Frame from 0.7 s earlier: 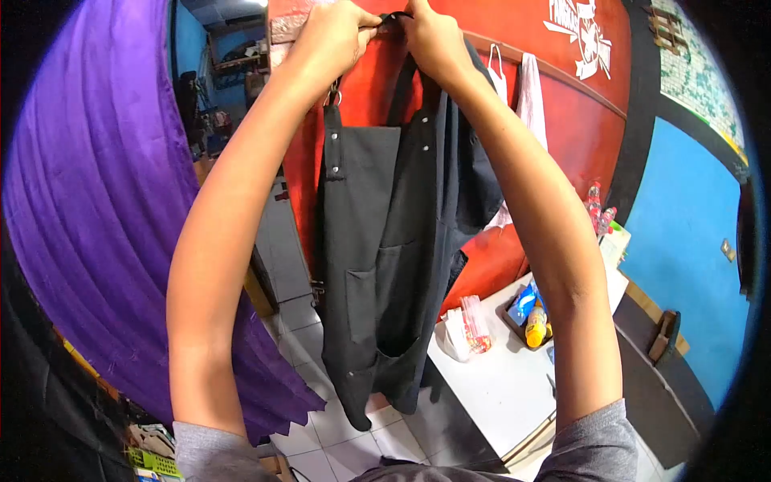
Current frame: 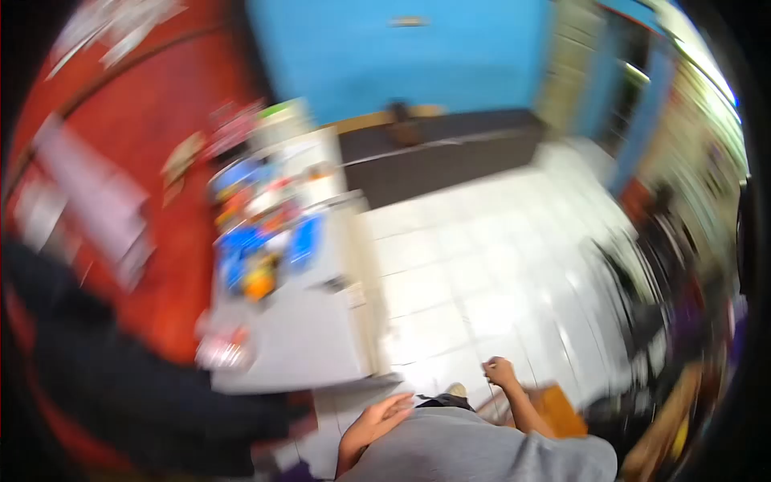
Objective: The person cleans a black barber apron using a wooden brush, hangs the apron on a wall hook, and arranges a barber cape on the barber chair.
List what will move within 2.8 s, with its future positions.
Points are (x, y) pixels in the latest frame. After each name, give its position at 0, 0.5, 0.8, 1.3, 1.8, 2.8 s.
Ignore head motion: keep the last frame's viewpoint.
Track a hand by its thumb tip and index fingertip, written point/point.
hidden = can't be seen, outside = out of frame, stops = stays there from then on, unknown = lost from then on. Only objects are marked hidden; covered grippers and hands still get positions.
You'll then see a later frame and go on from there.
left hand: (404, 408)/(406, 393) (509, 321)/(503, 319) (461, 319)/(456, 322) (509, 246)/(505, 250) (580, 228)/(578, 227) (674, 264)/(679, 265)
right hand: (479, 365)/(483, 371) (518, 382)/(517, 384) (542, 376)/(539, 383) (565, 304)/(564, 307) (593, 289)/(590, 291) (679, 274)/(678, 278)

